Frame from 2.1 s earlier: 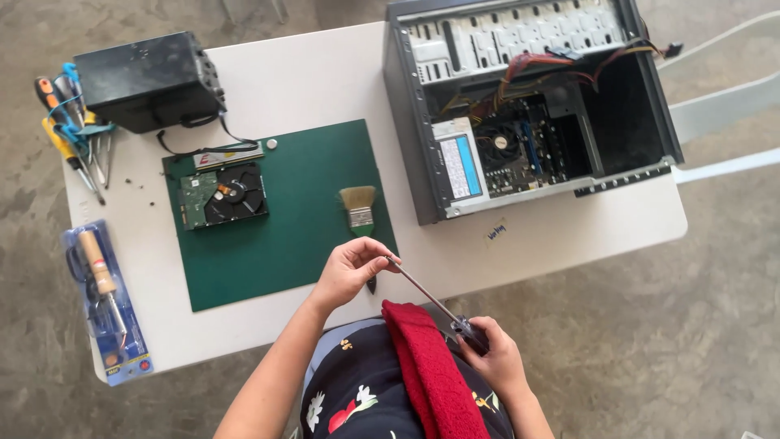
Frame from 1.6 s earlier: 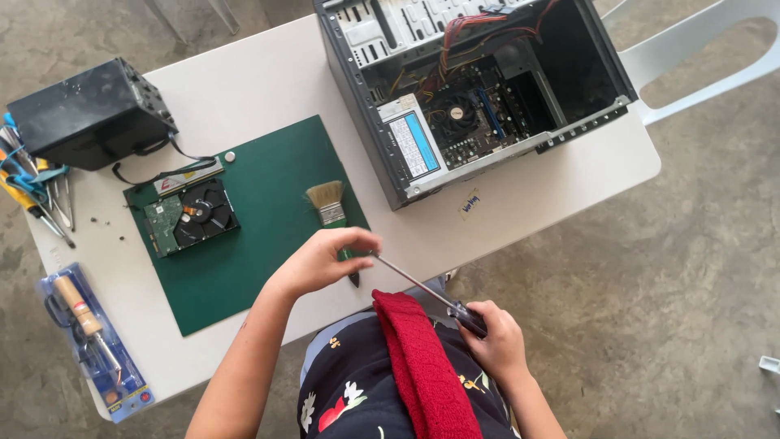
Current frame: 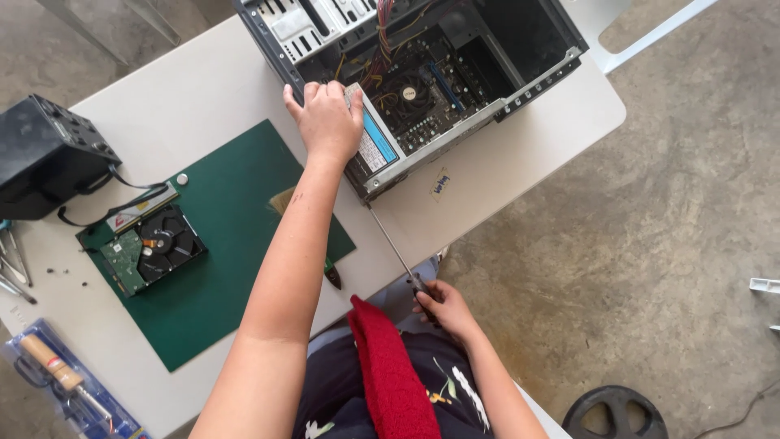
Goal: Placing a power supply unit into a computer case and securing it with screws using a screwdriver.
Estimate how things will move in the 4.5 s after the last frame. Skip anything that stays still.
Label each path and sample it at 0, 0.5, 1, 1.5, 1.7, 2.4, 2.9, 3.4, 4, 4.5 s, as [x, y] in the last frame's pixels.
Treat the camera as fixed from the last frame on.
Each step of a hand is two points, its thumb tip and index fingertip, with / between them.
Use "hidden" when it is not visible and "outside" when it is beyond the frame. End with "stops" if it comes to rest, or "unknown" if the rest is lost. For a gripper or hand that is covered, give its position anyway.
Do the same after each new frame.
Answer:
right hand: [416, 292]/[421, 291] [439, 284]/[428, 290] [449, 284]/[434, 283] [446, 295]/[436, 293] [441, 297]/[439, 288] [422, 315]/[437, 298] [423, 312]/[438, 299] [427, 306]/[437, 299] [422, 310]/[435, 303] [428, 300]/[441, 295]

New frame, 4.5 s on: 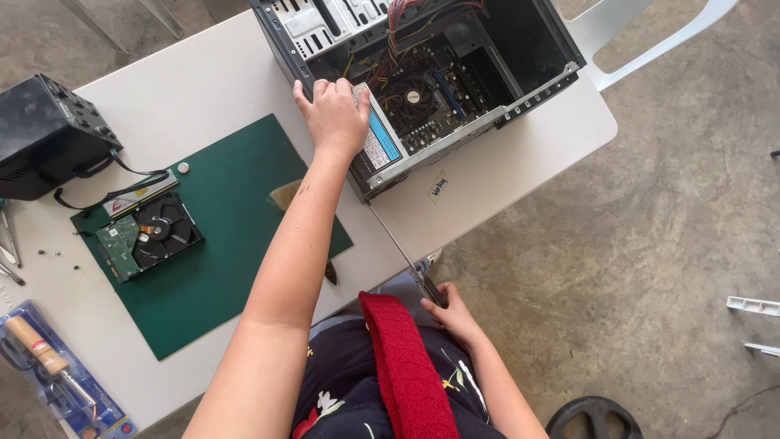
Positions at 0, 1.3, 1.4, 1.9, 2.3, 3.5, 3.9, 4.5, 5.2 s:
long screwdriver with dark handle: [409, 260] [407, 255] [404, 255] [414, 262] [416, 291] [383, 287] [382, 288] [408, 268] [439, 275]
small metal screw: [57, 254] [57, 254] [57, 254] hidden hidden [49, 277] [129, 263] [322, 230] [375, 240]
left hand: [366, 87]/[351, 94] [366, 86]/[349, 93] [367, 86]/[350, 93] [300, 120]/[296, 104] [52, 269]/[43, 256] [75, 270]/[64, 268] [74, 253]/[70, 254] [328, 230]/[327, 226] [367, 240]/[364, 239]
right hand: [423, 296]/[436, 293] [416, 285]/[425, 260] [414, 286]/[416, 261] [429, 298]/[433, 280] [434, 322]/[436, 304] [402, 314]/[406, 295] [401, 314]/[403, 295] [430, 297]/[430, 275] [463, 298]/[464, 278]

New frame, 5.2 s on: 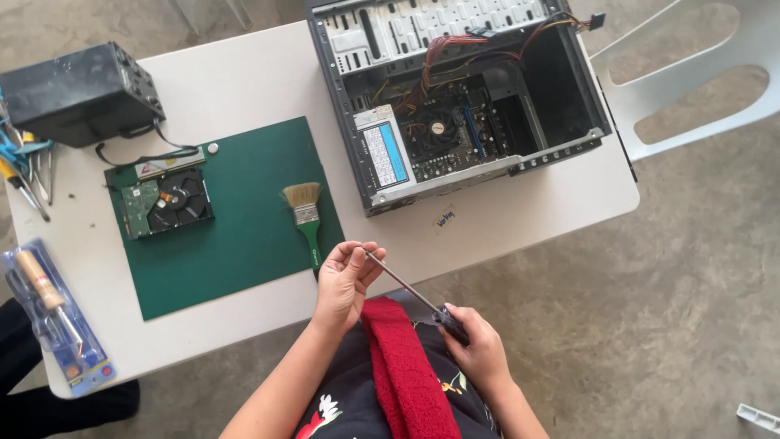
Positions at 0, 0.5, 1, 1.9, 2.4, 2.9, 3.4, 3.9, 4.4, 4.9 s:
long screwdriver with dark handle: [425, 302] [434, 300] [437, 292] [451, 278] [470, 200] [420, 144] [411, 139] [399, 247] [439, 260] [432, 255]
small metal screw: [366, 252] [391, 250] [416, 241] [432, 210] [475, 125] [434, 97] [391, 67] [369, 161] [411, 208] [412, 203]
left hand: [362, 251]/[360, 249] [373, 245]/[370, 243] [390, 239]/[386, 235] [403, 148]/[367, 117] [408, 148]/[368, 111] [396, 160]/[374, 111] [399, 162]/[380, 111] [345, 187]/[363, 179] [271, 214]/[263, 199] [385, 116]/[372, 87]
right hand: [443, 330]/[449, 311] [453, 324]/[461, 310] [452, 320]/[462, 303] [459, 315]/[470, 299] [471, 247]/[475, 239] [432, 189]/[449, 178] [426, 185]/[445, 174] [418, 275]/[428, 258] [453, 290]/[457, 275] [443, 288]/[447, 271]

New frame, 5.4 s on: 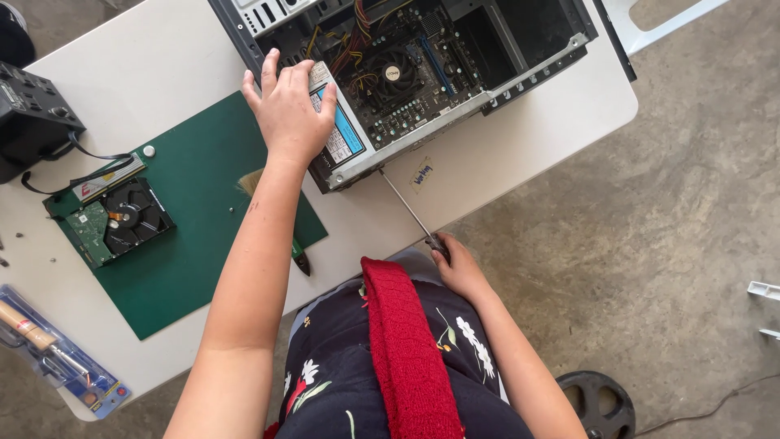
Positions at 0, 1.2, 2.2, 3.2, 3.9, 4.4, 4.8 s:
long screwdriver with dark handle: [418, 219] [418, 223] [416, 219] [421, 222] [427, 230] [434, 236] [426, 227]
small metal screw: [381, 171] [381, 172] [381, 173] [380, 170] [386, 178] [394, 182] [387, 179]
left hand: [330, 82]/[313, 65] [332, 85]/[313, 68] [335, 88]/[313, 73] [332, 84]/[312, 69] [388, 190]/[386, 152] [476, 297]/[502, 254] [466, 302]/[498, 289]
right hand: [433, 251]/[436, 235] [433, 251]/[433, 237] [422, 250]/[441, 244] [434, 265]/[447, 248] [445, 270]/[453, 248] [444, 276]/[457, 257] [479, 267]/[474, 252]

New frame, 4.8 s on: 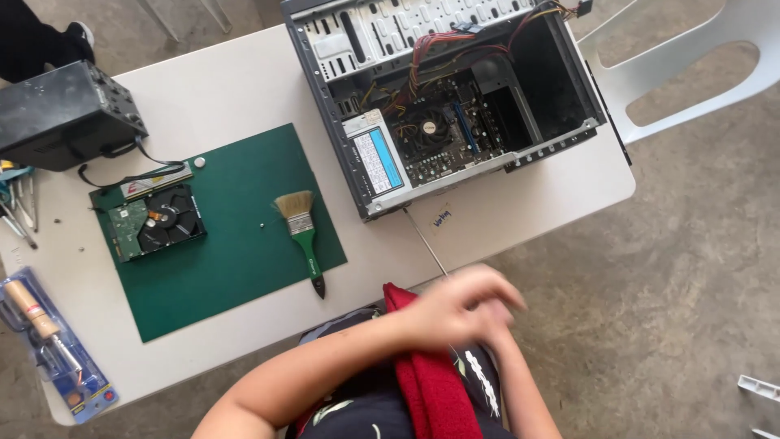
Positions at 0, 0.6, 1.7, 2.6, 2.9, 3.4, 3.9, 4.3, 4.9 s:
long screwdriver with dark handle: [435, 259] [437, 263] [446, 267] [420, 272] [403, 277] [392, 285] stops
small metal screw: [405, 210] hidden hidden [372, 227] hidden hidden hidden hidden hidden
left hand: [479, 314]/[507, 309] [407, 209]/[398, 209] [405, 203]/[398, 206] [368, 236]/[379, 233] [367, 226]/[369, 225] stops
right hand: [481, 302]/[477, 288] [449, 305]/[458, 287] [461, 308]/[469, 291] [441, 310]/[446, 288] [416, 316]/[422, 296] [396, 321]/[404, 305] [388, 322]/[400, 304] [406, 321]/[400, 322] [403, 321]/[404, 308]

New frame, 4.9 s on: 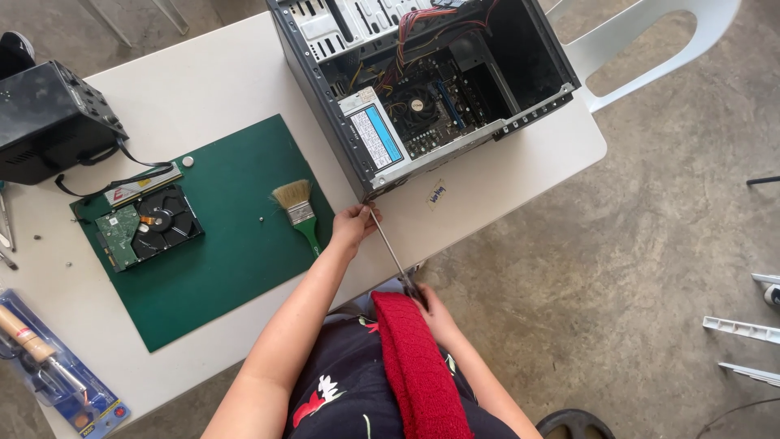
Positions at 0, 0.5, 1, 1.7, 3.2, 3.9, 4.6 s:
left hand: [367, 205]/[372, 204] [368, 205]/[372, 202] [369, 203]/[371, 202] [366, 202]/[369, 202] [371, 152]/[350, 168] [362, 140]/[332, 149] [373, 108]/[338, 101]
right hand: [415, 294]/[413, 282] [414, 291]/[411, 282] [415, 284]/[408, 281] [413, 287]/[403, 288] [415, 288]/[421, 265] [412, 288]/[416, 269] [404, 299]/[412, 274]

